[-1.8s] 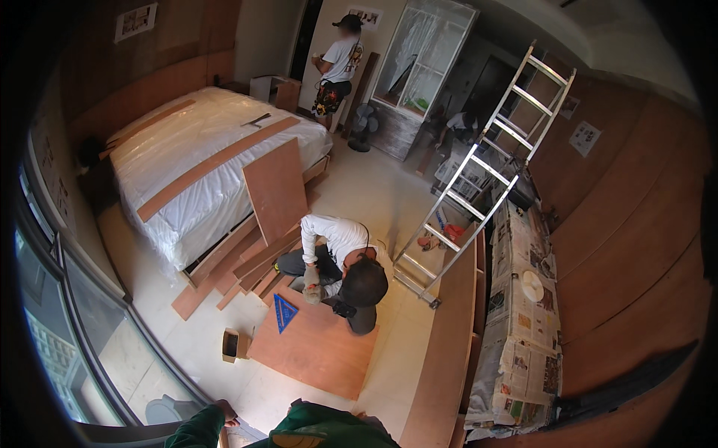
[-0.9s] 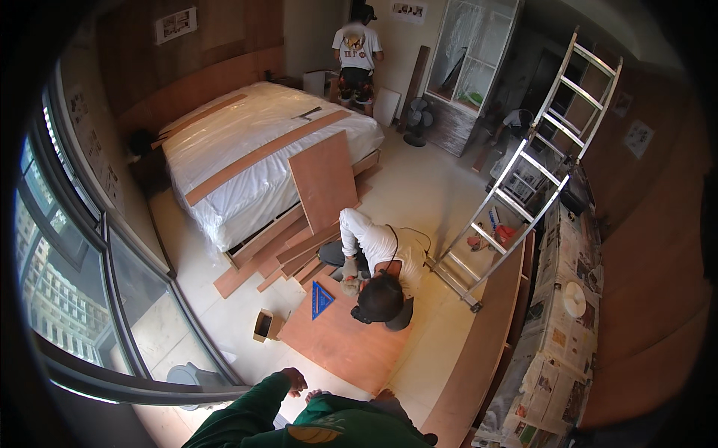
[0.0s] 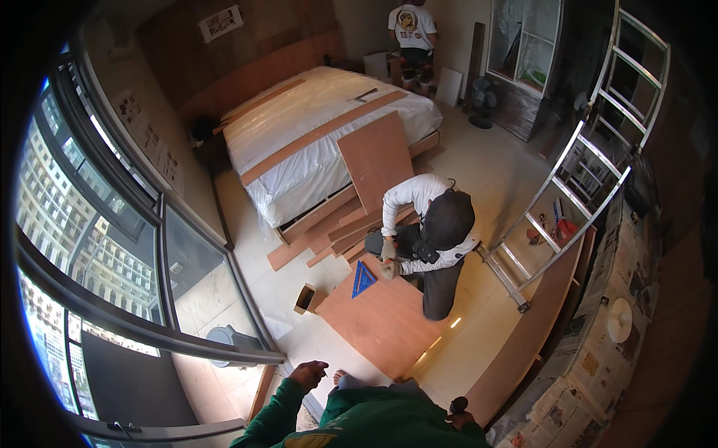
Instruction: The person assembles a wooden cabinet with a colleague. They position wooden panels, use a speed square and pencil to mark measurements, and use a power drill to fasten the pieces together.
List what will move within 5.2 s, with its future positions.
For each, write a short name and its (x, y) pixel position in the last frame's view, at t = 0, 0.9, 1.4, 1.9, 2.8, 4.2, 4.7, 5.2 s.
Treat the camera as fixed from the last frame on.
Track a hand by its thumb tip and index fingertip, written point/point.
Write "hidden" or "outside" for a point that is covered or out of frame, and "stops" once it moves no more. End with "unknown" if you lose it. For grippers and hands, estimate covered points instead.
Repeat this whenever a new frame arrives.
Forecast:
black cordless power drill: (458, 408) (460, 421) (470, 435) (453, 447) (443, 443) (480, 433) (460, 435) (440, 441)
left hand: (322, 375)/(329, 368) (325, 398)/(329, 399) (315, 411)/(316, 413) (308, 407)/(307, 408) (307, 418)/(307, 420) (312, 413)/(313, 415) (308, 413)/(309, 416) (310, 421)/(312, 422)
right hand: (446, 419)/(449, 420) (448, 427)/(452, 431) (451, 447)/(460, 446) outside outside (470, 445)/(475, 440) outside/(452, 445) outside

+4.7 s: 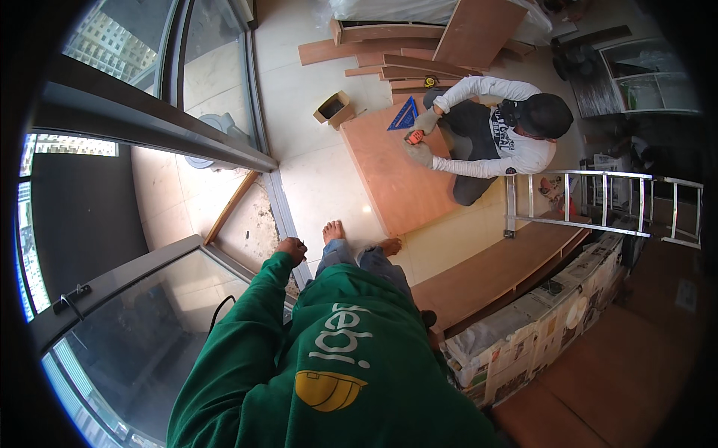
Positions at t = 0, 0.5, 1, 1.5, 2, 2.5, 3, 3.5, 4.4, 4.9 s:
black cordless power drill: (427, 320) (412, 320) (406, 322) (414, 327) (429, 317) (427, 323) (418, 322) (428, 318) (439, 322) (418, 321)
left hand: (305, 250)/(302, 252) (296, 256)/(296, 258) (304, 233)/(297, 237) (307, 245)/(302, 252) (307, 247)/(304, 254) (311, 246)/(307, 247) (297, 259)/(295, 260) (305, 254)/(302, 256) (608, 369)/(600, 372) (521, 323)/(509, 346)
right hand: (412, 331)/(415, 327) (400, 327)/(403, 329) (397, 326)/(399, 331) (398, 337)/(400, 336) (416, 326)/(419, 327) (412, 331)/(414, 331) (406, 330)/(409, 332) (415, 326)/(419, 325) (423, 331)/(426, 329) (404, 328)/(409, 333)

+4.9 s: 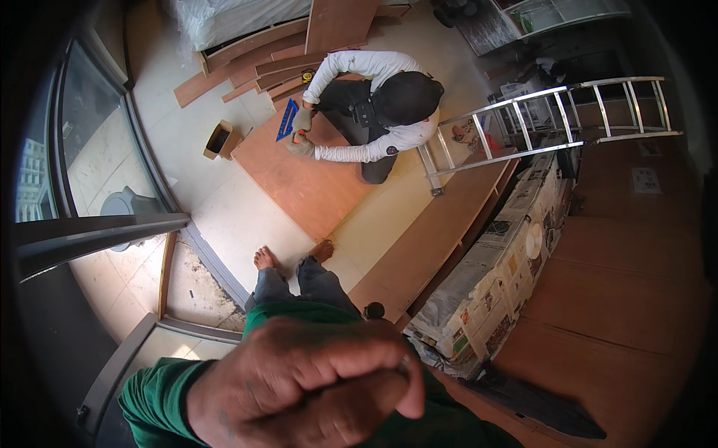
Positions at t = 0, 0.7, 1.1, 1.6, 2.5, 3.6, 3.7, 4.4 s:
black cordless power drill: (374, 311) (371, 312) (374, 301) (376, 289) (342, 303) (386, 312) (383, 311) (359, 306)
left hand: (377, 365)/(389, 382) (214, 307)/(212, 310) (234, 279)/(231, 283) (239, 279)/(237, 283) (176, 266)/(176, 270) (224, 302)/(225, 305) (223, 305)/(224, 307) (211, 295)/(210, 299)
right hand: (363, 324)/(371, 326) (363, 323)/(368, 323) (365, 313)/(371, 312) (367, 299)/(373, 300) (333, 313)/(339, 316) (371, 328)/(377, 328) (369, 329)/(375, 329) (349, 317)/(355, 322)

